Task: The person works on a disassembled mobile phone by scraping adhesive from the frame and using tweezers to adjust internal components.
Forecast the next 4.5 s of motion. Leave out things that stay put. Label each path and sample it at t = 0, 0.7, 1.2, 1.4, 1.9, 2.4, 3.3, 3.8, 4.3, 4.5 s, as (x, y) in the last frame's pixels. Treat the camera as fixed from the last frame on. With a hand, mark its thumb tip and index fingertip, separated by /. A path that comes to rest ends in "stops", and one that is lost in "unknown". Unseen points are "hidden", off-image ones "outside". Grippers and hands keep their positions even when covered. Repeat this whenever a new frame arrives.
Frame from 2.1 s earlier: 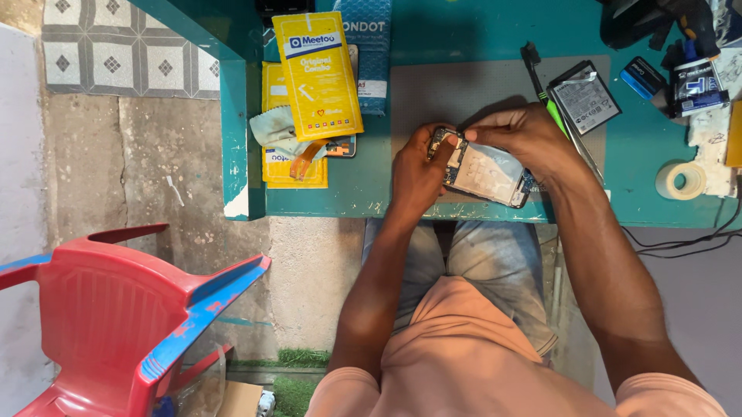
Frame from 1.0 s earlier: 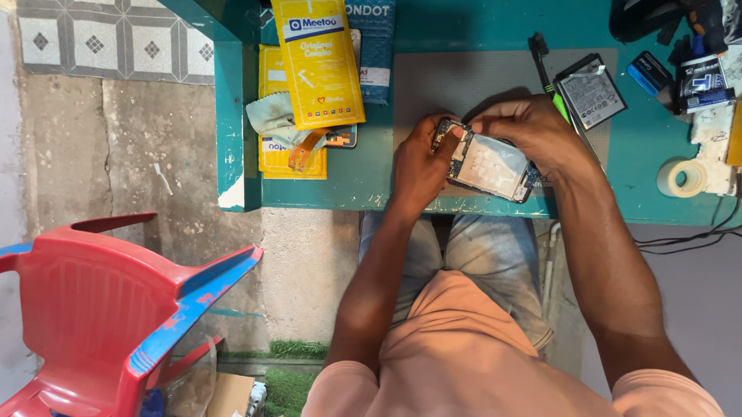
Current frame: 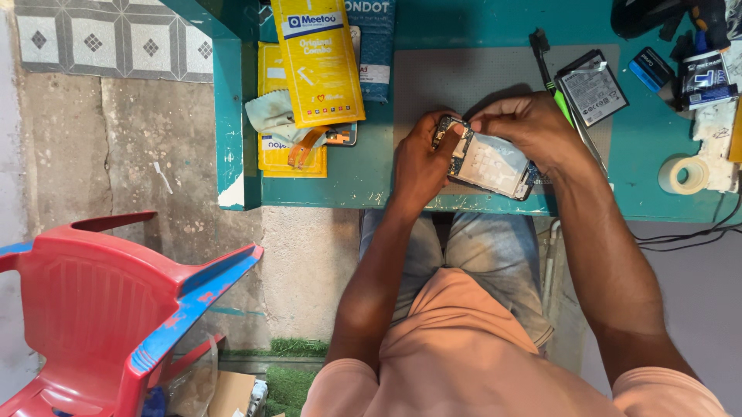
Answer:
disassembled phone frame: (486, 160) (485, 159) (486, 160) (486, 161) (486, 161) (486, 160) (485, 161) (485, 161) (482, 158) (484, 139)
left hand: (463, 125)/(455, 121) (460, 127)/(453, 123) (469, 131)/(454, 120) (469, 130)/(454, 120) (461, 127)/(454, 121) (462, 127)/(453, 121) (462, 126)/(452, 122) (464, 127)/(452, 121) (458, 128)/(449, 123) (442, 124)/(436, 115)
right hand: (480, 125)/(475, 121) (479, 128)/(474, 122) (479, 127)/(475, 122) (480, 127)/(474, 121) (479, 129)/(475, 121) (479, 129)/(475, 122) (478, 130)/(473, 123) (478, 131)/(475, 124) (481, 125)/(475, 117) (530, 100)/(535, 73)

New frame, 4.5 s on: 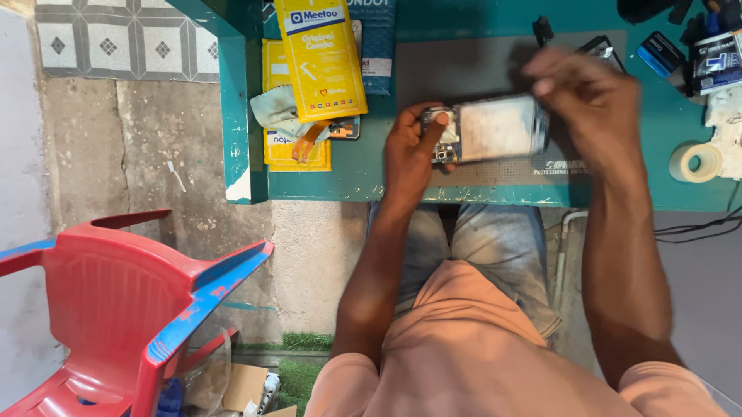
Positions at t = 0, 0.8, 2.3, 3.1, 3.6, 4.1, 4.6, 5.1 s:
disassembled phone frame: (487, 130) (551, 137) (503, 126) (443, 114) (448, 124) (451, 129) stops
left hand: (444, 116)/(439, 107) (477, 210)/(473, 180) (476, 182)/(470, 165) (444, 138)/(441, 129) (448, 152)/(447, 148) (460, 156)/(455, 143) (467, 154)/(460, 138) (468, 153)/(463, 139)
right hand: (532, 89)/(538, 62) (563, 217)/(586, 188) (524, 184)/(529, 158) (486, 134)/(481, 106) (479, 145)/(485, 113) (477, 146)/(485, 115) (474, 148)/(485, 123) (476, 148)/(486, 122)

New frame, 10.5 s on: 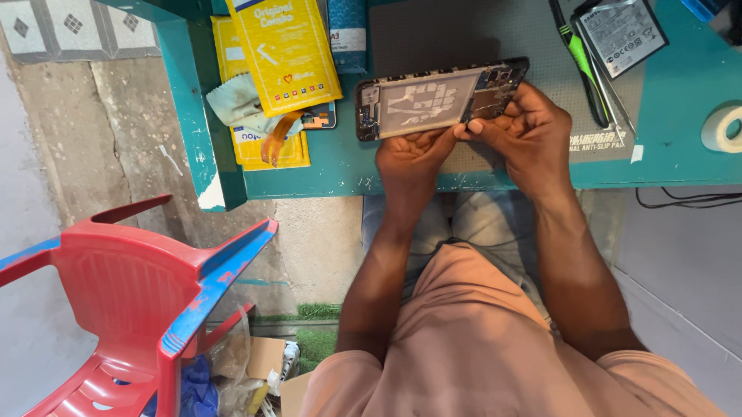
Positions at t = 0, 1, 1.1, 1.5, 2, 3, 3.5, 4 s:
disassembled phone frame: (441, 100) (475, 148) (474, 144) (473, 143) (474, 144) (472, 141) (474, 144) (476, 146)
left hand: (455, 130)/(449, 108) (451, 129)/(457, 112) (452, 129)/(457, 112) (454, 131)/(458, 114) (457, 132)/(461, 117) (456, 134)/(458, 124) (462, 148)/(458, 142) (473, 162)/(462, 135)
right hand: (474, 122)/(480, 91) (509, 102)/(492, 83) (510, 106)/(493, 87) (502, 117)/(491, 95) (502, 112)/(493, 92) (502, 113)/(491, 92) (508, 114)/(495, 93) (512, 107)/(496, 91)

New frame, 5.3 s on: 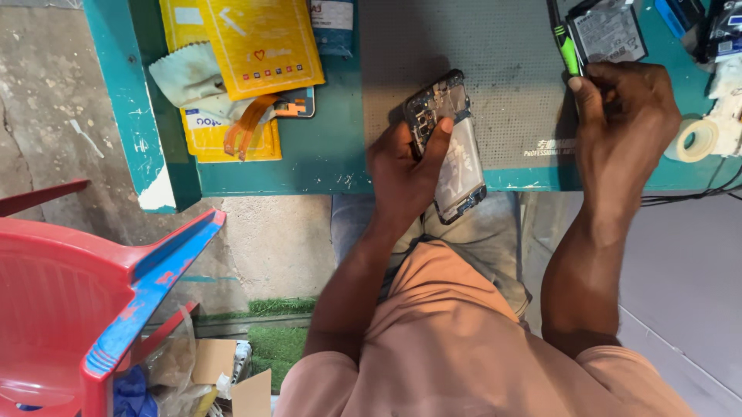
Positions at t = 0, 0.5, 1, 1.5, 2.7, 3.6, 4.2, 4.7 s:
metal tweezers: (582, 58) (584, 102) (664, 123) (584, 81) (579, 83) (577, 82) (575, 80) (574, 77)
green and black toothbrush: (567, 51) (561, 82) (578, 52) stops
left hand: (448, 120)/(436, 133) (447, 120)/(436, 132) (448, 122)/(437, 130) (450, 122)/(440, 129) (454, 123)/(444, 128) (453, 125)/(445, 131) (455, 125)/(447, 132) (458, 127)/(450, 126)
right hand: (581, 84)/(591, 73) (567, 143)/(598, 115) (654, 135)/(664, 122) (559, 88)/(584, 77) (547, 82)/(568, 77) stops

